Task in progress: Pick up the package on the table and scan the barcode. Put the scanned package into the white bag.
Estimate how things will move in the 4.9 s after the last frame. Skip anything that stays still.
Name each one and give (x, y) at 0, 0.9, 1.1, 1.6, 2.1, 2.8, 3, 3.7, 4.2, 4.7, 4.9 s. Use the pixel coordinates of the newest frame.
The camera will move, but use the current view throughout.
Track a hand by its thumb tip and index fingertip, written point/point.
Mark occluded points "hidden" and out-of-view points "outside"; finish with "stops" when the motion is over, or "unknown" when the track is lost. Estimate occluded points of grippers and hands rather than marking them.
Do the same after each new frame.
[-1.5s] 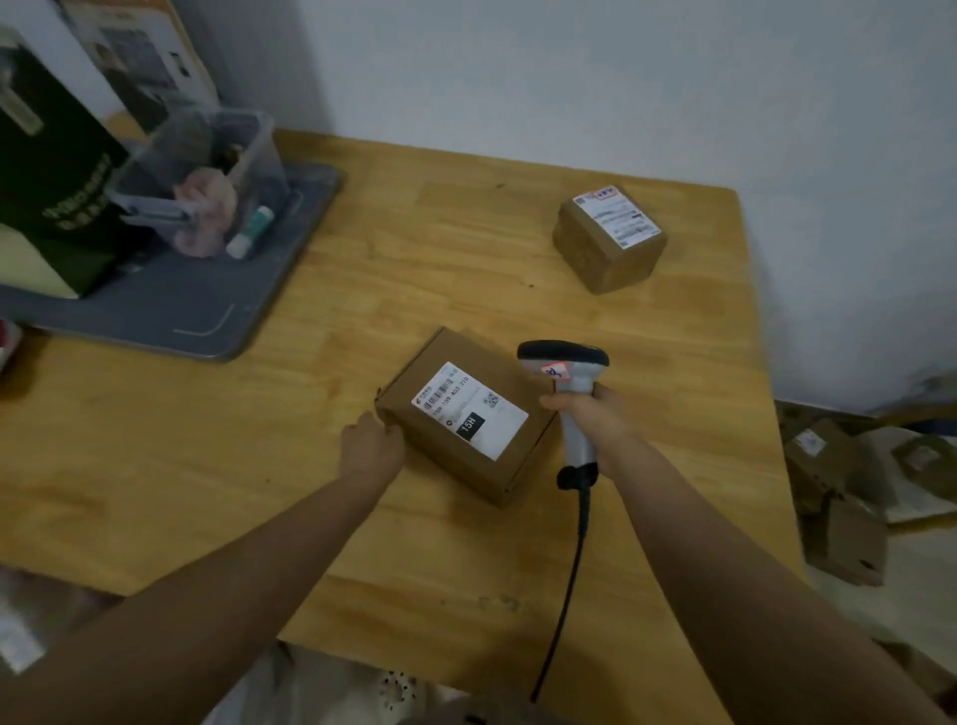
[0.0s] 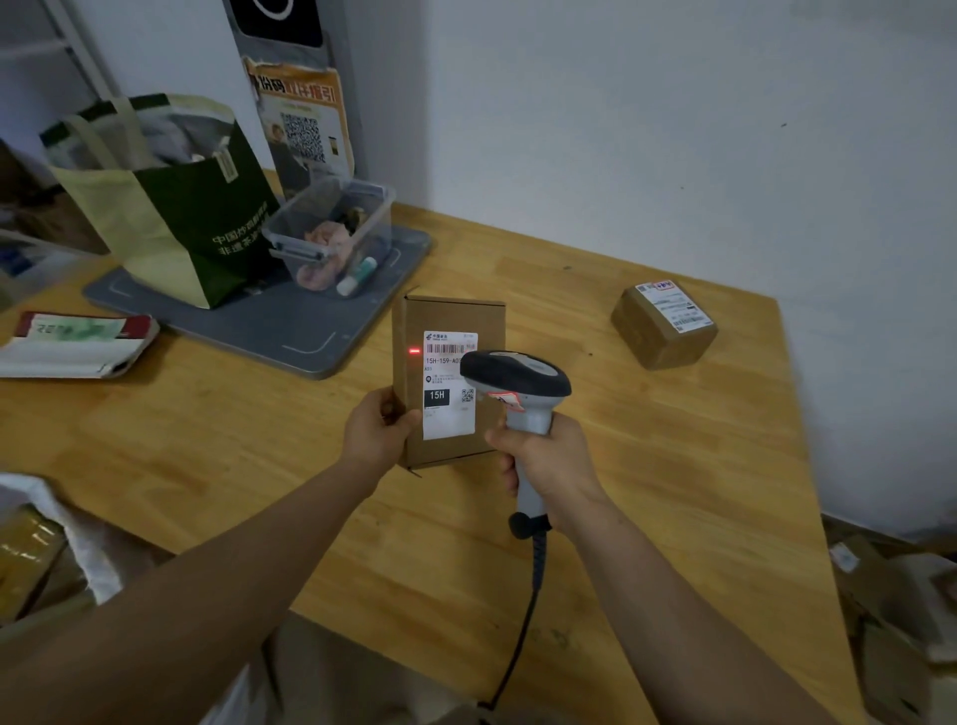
flat cardboard box with 15H label: (450, 380) (238, 394) (5, 516) outside outside outside stops
small taped cardboard box with red-stamped label: (664, 323) (664, 323) (664, 323) (664, 323) (664, 323) (664, 323) (664, 323) (664, 323) (664, 323) (633, 324) (630, 331)
gray corded barcode scanner: (522, 419) (363, 420) (213, 480) (83, 541) (106, 512) (86, 564) (51, 493) (310, 436) (703, 400) (758, 405) (759, 413)
brown cardboard box with white barcode label: hidden (19, 699) (19, 699) (19, 699) (19, 699) outside outside hidden hidden hidden hidden
left hand: (414, 411)/(399, 390) (196, 444)/(161, 434) outside outside outside outside/(52, 632) (22, 705)/(41, 612) (231, 477)/(212, 421) (604, 398)/(606, 359) (685, 349)/(688, 310) (659, 347)/(679, 319)
right hand: (486, 434)/(497, 437) (326, 458)/(331, 445) (185, 525)/(186, 518) (36, 590)/(63, 571) (73, 555)/(87, 547) (63, 611)/(72, 589) (28, 549)/(40, 528) (273, 433)/(288, 456) (668, 406)/(677, 410) (725, 402)/(736, 407) (727, 412)/(739, 414)

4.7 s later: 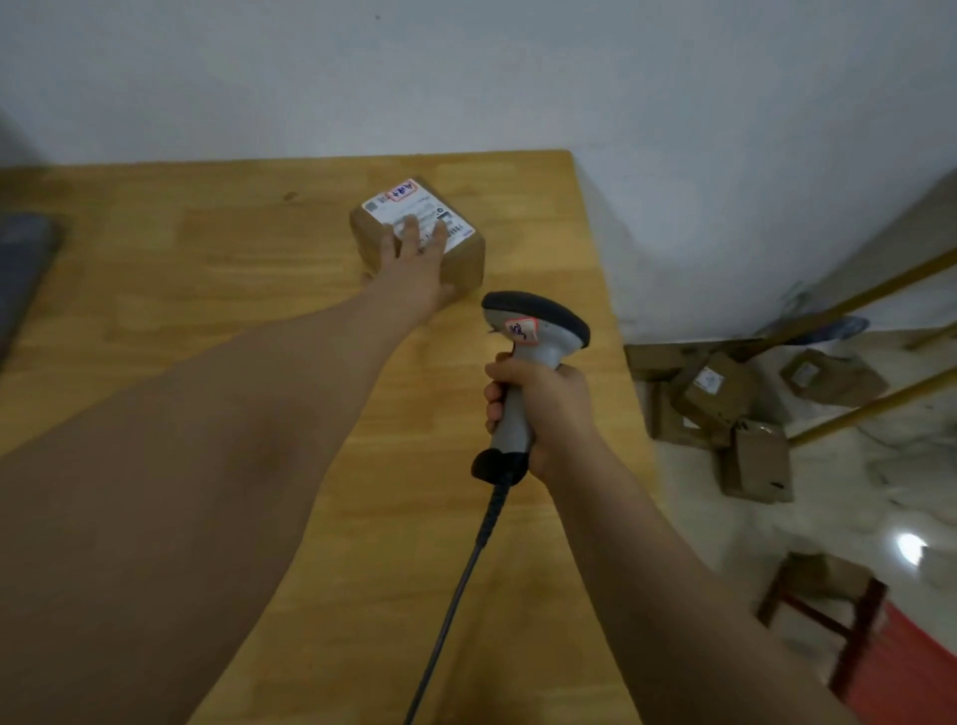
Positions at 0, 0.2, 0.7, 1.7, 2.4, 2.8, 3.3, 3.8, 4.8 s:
small taped cardboard box with red-stamped label: (419, 239) (418, 250) (351, 435) (331, 559) (223, 554) (11, 522) outside outside outside
gray corded barcode scanner: (526, 363) (530, 376) (460, 523) (397, 571) (262, 592) outside outside outside outside
left hand: (449, 281)/(438, 220) (415, 291)/(428, 239) (306, 542)/(335, 469) (227, 701)/(234, 535) (98, 692)/(91, 600) outside outside outside outside
right hand: (485, 373)/(497, 379) (491, 386)/(503, 390) (424, 545)/(434, 550) (360, 588)/(369, 585) (194, 627)/(233, 585) outside outside outside outside

